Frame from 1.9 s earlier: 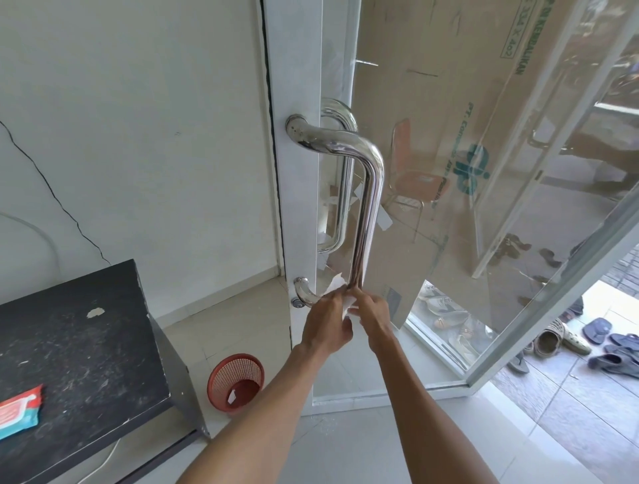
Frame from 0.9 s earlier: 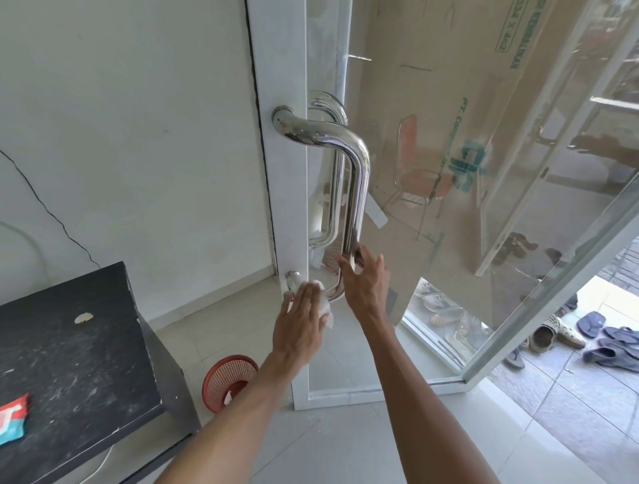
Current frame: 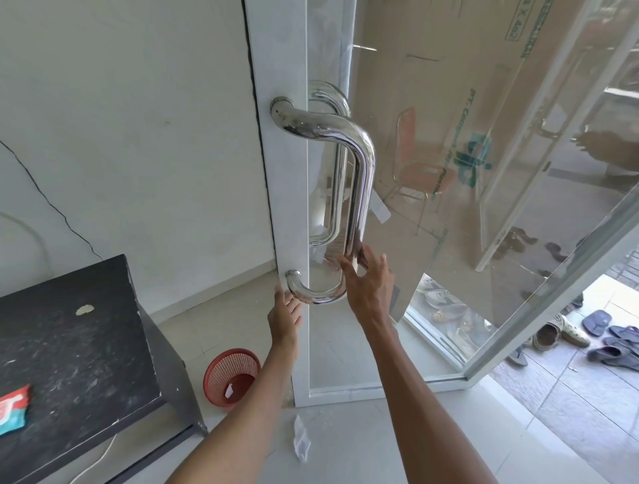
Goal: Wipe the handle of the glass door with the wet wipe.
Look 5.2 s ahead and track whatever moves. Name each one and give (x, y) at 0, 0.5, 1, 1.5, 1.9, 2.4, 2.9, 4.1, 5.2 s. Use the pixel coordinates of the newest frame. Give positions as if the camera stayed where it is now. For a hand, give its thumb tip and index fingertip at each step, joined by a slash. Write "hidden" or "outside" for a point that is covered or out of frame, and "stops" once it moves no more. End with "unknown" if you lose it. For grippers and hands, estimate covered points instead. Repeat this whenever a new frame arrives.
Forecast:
white wet wipe: (301, 439) (301, 439) (301, 439) (298, 435) (297, 440) (297, 441) (285, 379) (297, 283) (314, 279)
left hand: (282, 287)/(297, 293) (289, 372)/(284, 364) (286, 420)/(284, 411) (283, 427)/(283, 419) (285, 431)/(285, 422) (280, 425)/(283, 416) (287, 371)/(288, 374) (293, 295)/(306, 284) (317, 304)/(311, 286)
right hand: (337, 255)/(345, 254) (336, 330)/(362, 319) (302, 445)/(300, 432) (296, 459)/(296, 436) (302, 459)/(302, 450) (297, 441)/(299, 435) (293, 379)/(288, 376) (342, 263)/(352, 266) (339, 255)/(350, 258)

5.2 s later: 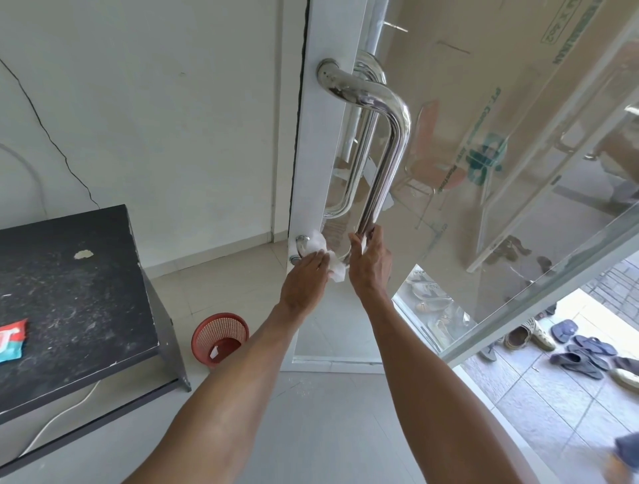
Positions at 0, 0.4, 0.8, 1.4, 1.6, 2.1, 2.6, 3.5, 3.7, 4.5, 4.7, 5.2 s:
white wet wipe: (323, 253) (316, 247) (312, 246) (318, 256) (333, 263) (324, 257) (322, 255) (334, 274) (330, 283) (339, 299) (325, 295) (305, 273)
white-framed glass door with chrome handles: (434, 180) (437, 175) (435, 179) (433, 185) (435, 182) (438, 188) (441, 191) (454, 192) stops
left hand: (324, 277)/(321, 259) (313, 251)/(301, 249) (319, 250)/(306, 259) (331, 259)/(326, 264) (343, 260)/(339, 270) (327, 284)/(328, 263) (313, 286)/(323, 264) (335, 266)/(333, 274) (326, 280)/(326, 274) (333, 284)/(332, 281) (319, 285)/(322, 282) (299, 264)/(305, 260)
right hand: (355, 232)/(365, 237) (357, 234)/(367, 238) (356, 235)/(367, 239) (354, 237)/(367, 240) (356, 239)/(368, 240) (356, 241)/(369, 241) stops

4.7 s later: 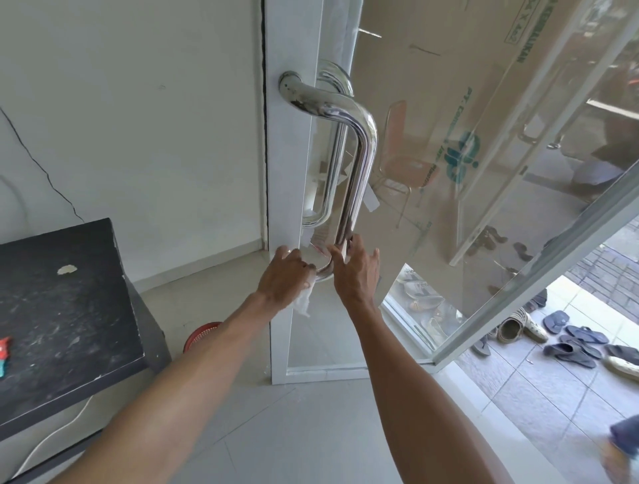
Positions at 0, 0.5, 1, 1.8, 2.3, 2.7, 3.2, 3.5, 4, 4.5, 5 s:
white wet wipe: (305, 296) (284, 276) (305, 281) (308, 281) (314, 289) (322, 297) (323, 289) (324, 284) (346, 278) (360, 225) (350, 242)
white-framed glass door with chrome handles: (414, 190) (416, 191) (416, 192) (420, 197) (427, 193) (429, 190) (430, 186) (430, 183) (431, 184) (443, 174) (444, 170)
left hand: (299, 287)/(302, 283) (277, 267)/(283, 263) (299, 275)/(294, 264) (296, 271)/(300, 278) (321, 286)/(305, 301) (311, 296)/(308, 296) (314, 285)/(321, 282) (310, 286)/(317, 285) (352, 284)/(347, 269) (369, 227)/(357, 220) (349, 219)/(354, 226)
right hand: (333, 242)/(347, 242) (333, 244)/(346, 246) (333, 245)/(346, 244) (339, 251)/(349, 252) (340, 253)/(352, 253) (339, 254)/(351, 251) (339, 253)/(352, 249) (337, 253)/(350, 247) (364, 277)/(363, 281) (347, 239)/(363, 237) (344, 252)/(351, 253)

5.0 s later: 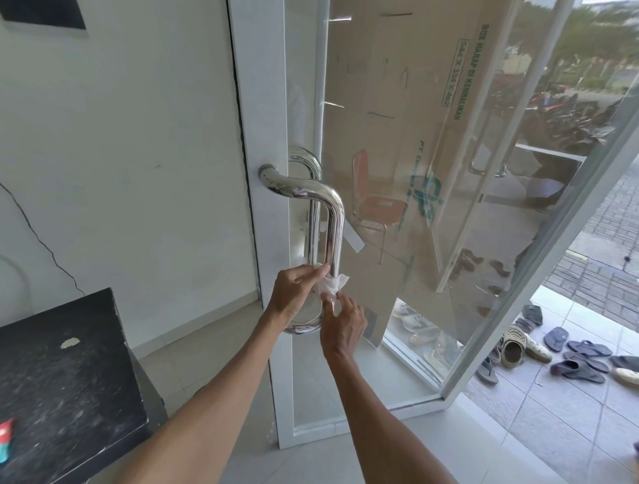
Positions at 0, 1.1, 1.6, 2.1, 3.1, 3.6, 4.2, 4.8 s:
white wet wipe: (330, 285) (325, 283) (323, 307) (334, 303) (347, 194) (314, 174) (243, 191) (242, 201)
white-framed glass door with chrome handles: (395, 220) (395, 211) (395, 212) (393, 211) (397, 204) (401, 207) stops
left hand: (326, 266)/(331, 271) (271, 235)/(258, 227) (269, 235)/(257, 229) (269, 238)/(257, 232) (270, 238)/(259, 232) (266, 241)/(262, 243) stops
right hand: (327, 294)/(334, 294) (320, 296)/(328, 285) (333, 286)/(326, 284) (334, 312)/(327, 316) (347, 191)/(323, 192) (245, 200)/(265, 206) (271, 207)/(266, 203) (281, 189)/(265, 196)

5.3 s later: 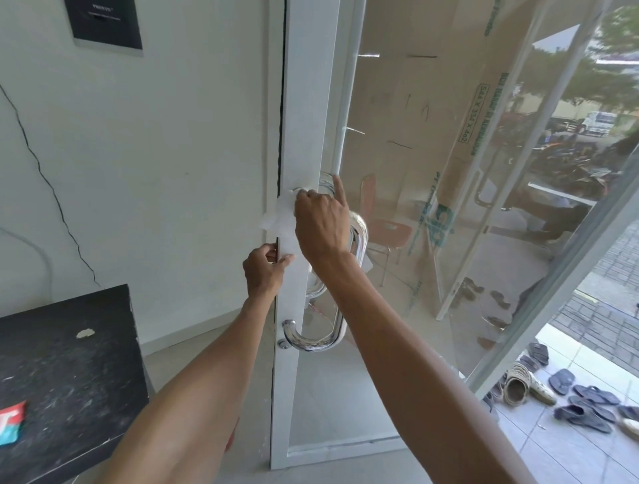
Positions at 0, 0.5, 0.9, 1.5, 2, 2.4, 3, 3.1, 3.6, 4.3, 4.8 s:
white wet wipe: (282, 217) (348, 230) (338, 291) (320, 337) (305, 343) (280, 351) (288, 348) (277, 343) (278, 269) (342, 276) (373, 311)
white-framed glass door with chrome handles: (417, 232) (415, 232) (409, 233) (379, 249) (363, 253) (352, 257) (364, 282) (359, 282) (331, 284) (351, 283) (370, 313)
left hand: (290, 255)/(281, 252) (293, 254)/(280, 253) (289, 254)/(276, 253) (281, 255)/(277, 249) (280, 259)/(275, 258) (279, 277)/(274, 273) (292, 318)/(277, 305) (285, 321)/(278, 310) (268, 262)/(274, 260) (337, 264)/(360, 260) (357, 326)/(392, 300)
right hand: (317, 209)/(304, 215) (350, 239)/(363, 224) (346, 301)/(348, 282) (327, 347)/(321, 346) (297, 347)/(300, 356) (271, 346)/(277, 349) (272, 340)/(277, 343) (271, 334)/(271, 335) (257, 303)/(282, 285) (314, 338)/(324, 316) (340, 386)/(359, 375)

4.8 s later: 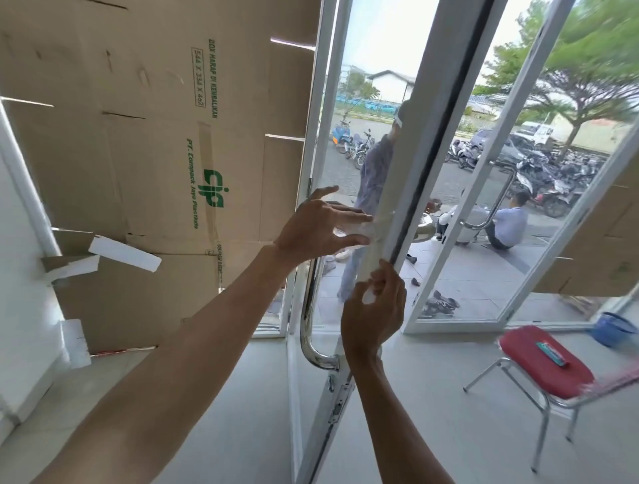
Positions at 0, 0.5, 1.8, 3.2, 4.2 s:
white wet wipe: (367, 229) (385, 231) (386, 228) (407, 232) (368, 215)
white-framed glass door with chrome handles: (357, 234) (376, 239) (383, 228) (377, 230) (385, 231)
left hand: (369, 240)/(370, 218) (397, 243)/(392, 220) (392, 233)/(386, 218) (404, 239)/(410, 219) (369, 228)/(366, 202)
right hand: (372, 279)/(378, 264) (397, 279)/(404, 262) (421, 230)/(434, 218) (432, 222)/(460, 223) (437, 222)/(466, 221)

